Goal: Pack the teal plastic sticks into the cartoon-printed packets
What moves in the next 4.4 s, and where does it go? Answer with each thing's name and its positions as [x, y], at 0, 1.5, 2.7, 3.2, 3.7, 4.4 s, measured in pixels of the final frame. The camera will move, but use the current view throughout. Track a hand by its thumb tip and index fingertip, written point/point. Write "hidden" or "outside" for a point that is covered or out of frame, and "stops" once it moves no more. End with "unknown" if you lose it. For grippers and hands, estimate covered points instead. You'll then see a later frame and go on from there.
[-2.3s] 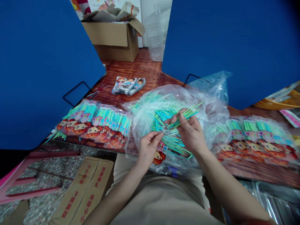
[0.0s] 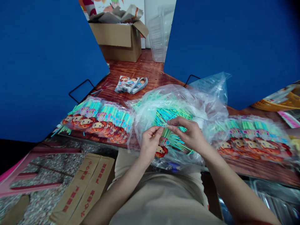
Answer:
clear cartoon-printed packet: [163, 142] [166, 143] [161, 131] stops
bunch of green and teal sticks: [165, 134] [167, 134] [163, 122] stops
left hand: [166, 127]/[166, 132] [174, 138]/[167, 141] [164, 125]/[160, 128] [167, 126]/[162, 127] stops
right hand: [170, 128]/[169, 128] [172, 128]/[172, 118] [165, 120]/[167, 112] [165, 123]/[167, 111] stops

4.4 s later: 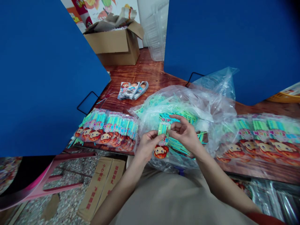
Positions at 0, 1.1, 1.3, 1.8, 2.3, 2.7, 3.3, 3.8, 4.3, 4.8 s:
clear cartoon-printed packet: [162, 141] [163, 142] [163, 142] [164, 142] [164, 142] [165, 142] [165, 143] [165, 144] [165, 143] [163, 147]
bunch of green and teal sticks: [164, 132] [165, 132] [165, 133] [166, 133] [166, 132] [167, 133] [167, 134] [168, 137] [169, 136] [166, 140]
right hand: [167, 132]/[169, 119] [166, 132]/[168, 119] [165, 133]/[168, 118] [165, 133]/[168, 120] [165, 132]/[169, 120] [165, 133]/[169, 120] [165, 133]/[169, 120] [170, 127]/[169, 127] [172, 126]/[172, 126] [172, 130]/[171, 128]

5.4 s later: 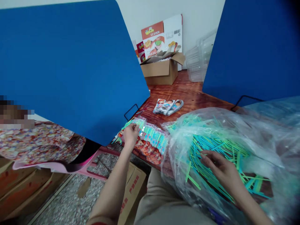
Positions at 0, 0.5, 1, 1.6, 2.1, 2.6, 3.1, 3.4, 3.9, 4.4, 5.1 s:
stack of cartoon boy packets: [167, 107] [167, 107] [167, 107] [168, 104] [165, 105] [181, 111] [243, 165] [219, 167] [197, 167] [188, 162] [194, 163]
left hand: [138, 125]/[138, 126] [143, 120]/[140, 118] [172, 112]/[168, 104] [169, 116]/[168, 105] [169, 100]/[167, 100] [172, 109]/[176, 110] [202, 163]/[200, 154] [217, 188]/[208, 169] [197, 178]/[194, 168] [186, 168]/[183, 160] [179, 179]/[180, 160]
right hand: [202, 158]/[201, 155] [207, 154]/[204, 152] [204, 156]/[199, 153] [202, 156]/[195, 153] [203, 156]/[196, 152] [205, 155]/[206, 145] [228, 167]/[229, 158] [219, 165]/[218, 156] [209, 159]/[221, 145] [193, 165]/[194, 153] [205, 150]/[208, 147]

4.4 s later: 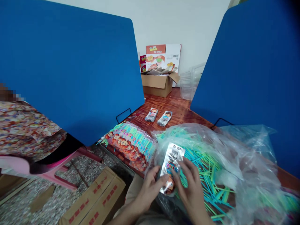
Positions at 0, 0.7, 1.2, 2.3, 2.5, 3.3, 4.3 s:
stack of cartoon boy packets: [172, 169] [176, 170] [168, 174] [167, 168] [167, 171] [172, 173] [162, 113]
left hand: [169, 175]/[168, 168] [162, 185]/[165, 168] [158, 178]/[158, 172] [155, 158]/[161, 164] [156, 159]/[164, 166] [164, 172]/[165, 171] [165, 118]/[162, 115]
right hand: [176, 173]/[178, 161] [187, 160]/[189, 157] [185, 160]/[183, 159] [186, 162]/[183, 162] unknown

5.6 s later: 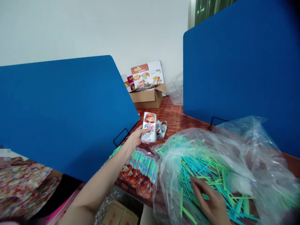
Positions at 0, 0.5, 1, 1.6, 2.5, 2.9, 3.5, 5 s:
stack of cartoon girl packets: [149, 128] [174, 160] [184, 186] [182, 201] [172, 175] [184, 185] [201, 192] [167, 139]
left hand: [152, 130]/[149, 126] [180, 166]/[171, 154] [191, 193]/[185, 172] [188, 205]/[181, 183] [175, 178]/[172, 170] [188, 187]/[180, 173] [201, 195]/[186, 173] [166, 140]/[166, 143]
right hand: [193, 187]/[191, 181] [181, 168]/[177, 158] [208, 159]/[205, 162] [205, 167]/[204, 170] unknown

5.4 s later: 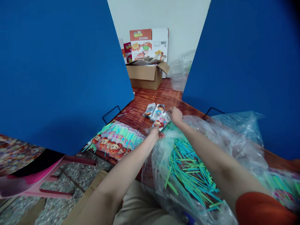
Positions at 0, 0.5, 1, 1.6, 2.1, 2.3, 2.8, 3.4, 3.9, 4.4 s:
clear cartoon-printed packet: hidden [166, 111] [178, 173] [180, 195] [179, 207] [172, 201] [163, 188] [158, 184] [164, 181] [167, 181]
small bunch of teal sticks: hidden hidden hidden hidden hidden hidden hidden [187, 150] [200, 150] [204, 150]
left hand: [159, 123]/[160, 127] [164, 129]/[154, 120] [179, 168]/[177, 174] [185, 195]/[182, 192] [186, 195]/[182, 196] [181, 185]/[178, 187] [170, 171]/[168, 173] [164, 167]/[161, 168] [170, 165]/[168, 167] [172, 167]/[171, 169]
right hand: [168, 112]/[167, 112] [174, 109]/[172, 110] [187, 161]/[187, 163] [193, 191]/[193, 195] [199, 190]/[193, 191] [192, 157]/[190, 156] [180, 148]/[182, 144] [188, 155]/[187, 152] [192, 150]/[195, 156] [198, 149]/[196, 154]

